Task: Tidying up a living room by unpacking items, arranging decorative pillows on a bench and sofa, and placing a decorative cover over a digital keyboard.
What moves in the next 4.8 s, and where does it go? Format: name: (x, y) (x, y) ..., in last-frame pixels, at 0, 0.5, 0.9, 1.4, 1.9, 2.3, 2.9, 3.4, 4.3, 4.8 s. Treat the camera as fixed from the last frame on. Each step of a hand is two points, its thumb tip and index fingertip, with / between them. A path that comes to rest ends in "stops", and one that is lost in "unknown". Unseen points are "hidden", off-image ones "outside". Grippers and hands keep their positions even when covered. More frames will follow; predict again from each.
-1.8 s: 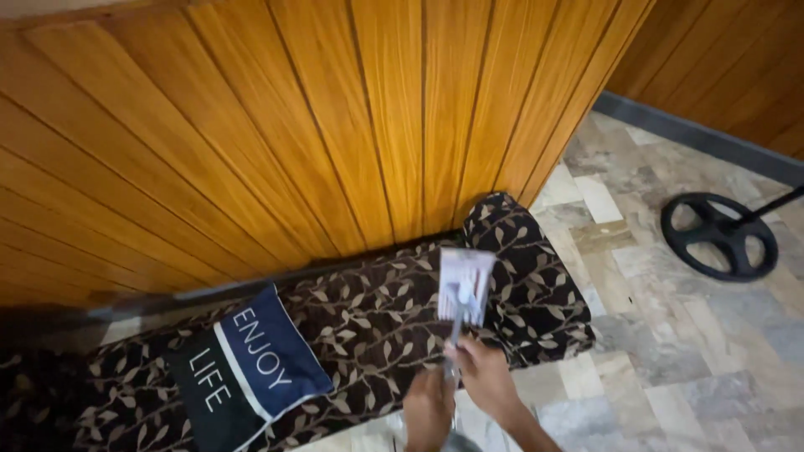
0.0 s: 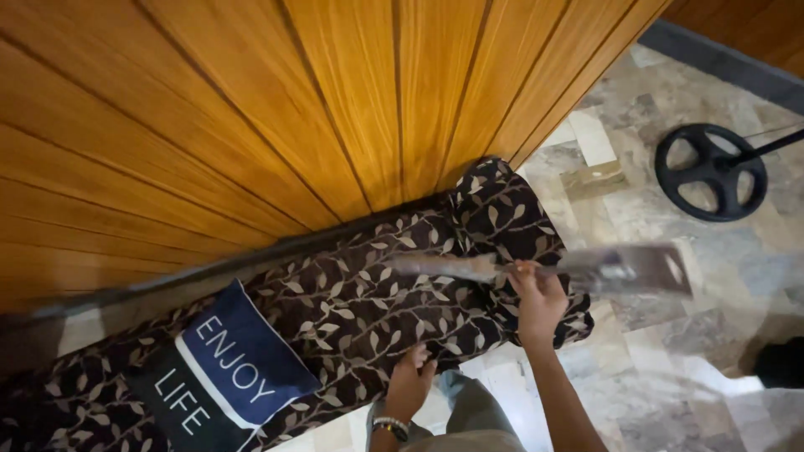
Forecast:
plastic-wrapped duster with card tag: (521, 267) (477, 309) (460, 318) (482, 290) (83, 195) stops
blue and black ENJOY LIFE pillow: (216, 377) (216, 377) (216, 377) (216, 377) (216, 377) (216, 377) (221, 299) (203, 308) (230, 287) (204, 278)
left hand: (433, 367)/(423, 348) (424, 369)/(425, 361) (401, 367)/(405, 363) (392, 371)/(396, 363) (362, 370)/(351, 368) (304, 433)/(315, 445) (281, 373)/(284, 383) (315, 347)/(318, 356) (257, 342)/(254, 353) (246, 354)/(235, 352)
right hand: (523, 270)/(519, 270) (495, 348)/(491, 344) (463, 362)/(465, 355) (484, 334)/(480, 326) (461, 331)/(454, 333) (390, 288)/(391, 289) (348, 286)/(351, 284) (295, 264)/(299, 258) (330, 280)/(332, 271) (283, 312)/(292, 299)

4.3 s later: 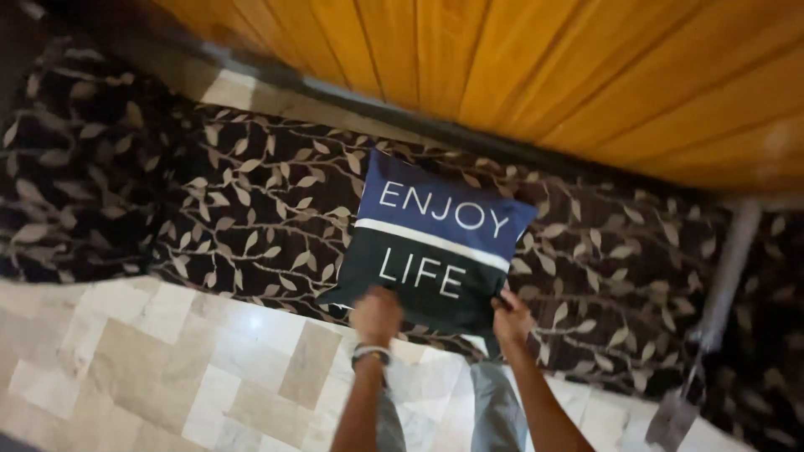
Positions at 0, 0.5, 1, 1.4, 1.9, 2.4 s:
blue and black ENJOY LIFE pillow: (431, 245) (419, 214) stops
left hand: (398, 298)/(385, 300) (379, 296)/(369, 279) (229, 276)/(224, 253) (150, 219)/(148, 192) (153, 179)/(160, 166) (156, 137)/(166, 115)
right hand: (493, 296)/(501, 289) (454, 314)/(466, 303) (281, 268)/(287, 258) (256, 250)/(263, 238) (248, 204)/(257, 199) (207, 243)/(211, 249)

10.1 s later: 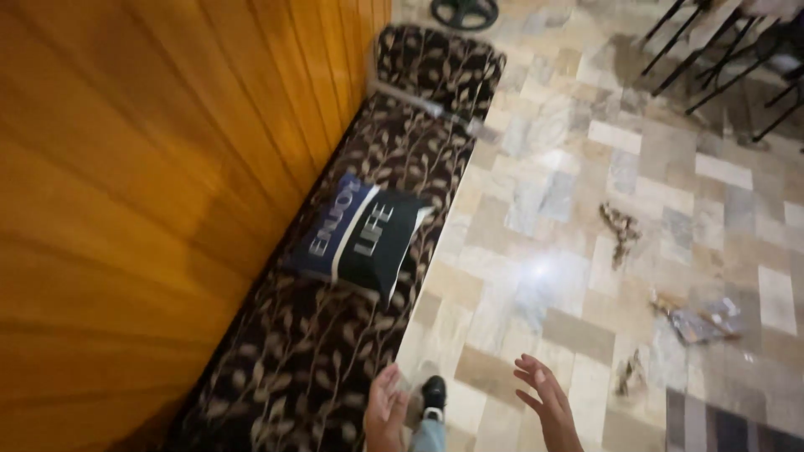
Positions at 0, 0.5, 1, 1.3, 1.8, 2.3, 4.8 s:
left hand: (402, 397)/(392, 370) (501, 214)/(491, 203) (542, 101)/(527, 108) (509, 51)/(501, 63) outside outside (342, 89)/(343, 104)
right hand: (537, 372)/(519, 358) (609, 207)/(590, 211) (605, 67)/(588, 82) (552, 29)/(538, 39) outside outside (313, 101)/(306, 106)

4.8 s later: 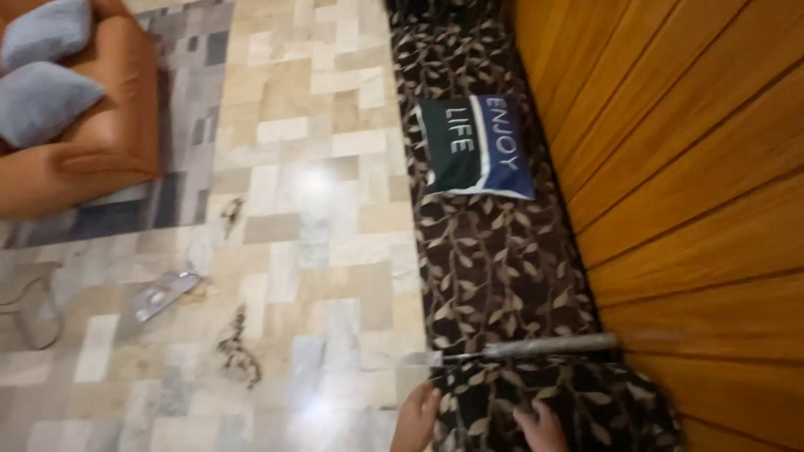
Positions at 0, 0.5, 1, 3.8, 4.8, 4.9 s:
blue and black ENJOY LIFE pillow: (476, 146) (476, 146) (476, 146) (476, 146) (632, 121) (628, 129)
left hand: (439, 403)/(437, 392) (350, 290)/(353, 286) (343, 182)/(343, 182) outside (642, 68)/(636, 65) (644, 75)/(635, 74)
right hand: (507, 406)/(525, 410) (423, 317)/(438, 324) (407, 214)/(410, 219) (492, 25)/(506, 23) (675, 82)/(671, 101) (669, 107)/(667, 127)

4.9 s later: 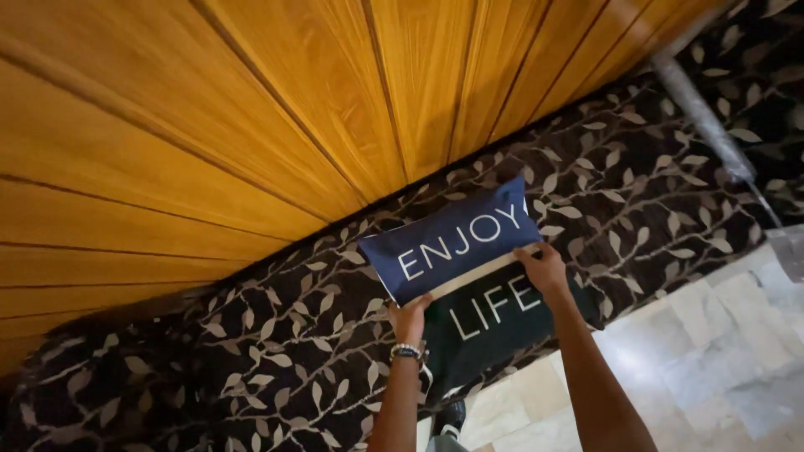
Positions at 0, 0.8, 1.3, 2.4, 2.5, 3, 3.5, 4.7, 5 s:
blue and black ENJOY LIFE pillow: (471, 276) (454, 263) (448, 249) (380, 215) (379, 211) (385, 207) (397, 201) stops
left hand: (440, 289)/(409, 291) (410, 287)/(388, 271) (394, 279)/(387, 262) (331, 250)/(296, 239) (320, 244)/(286, 237) (271, 213)/(268, 220) (281, 226)/(275, 227) outside outside
right hand: (515, 252)/(533, 246) (498, 251)/(499, 244) (494, 241)/(497, 230) (391, 197)/(413, 167) (398, 194)/(423, 171) (430, 154)/(435, 154) (434, 171)/(443, 168) outside outside

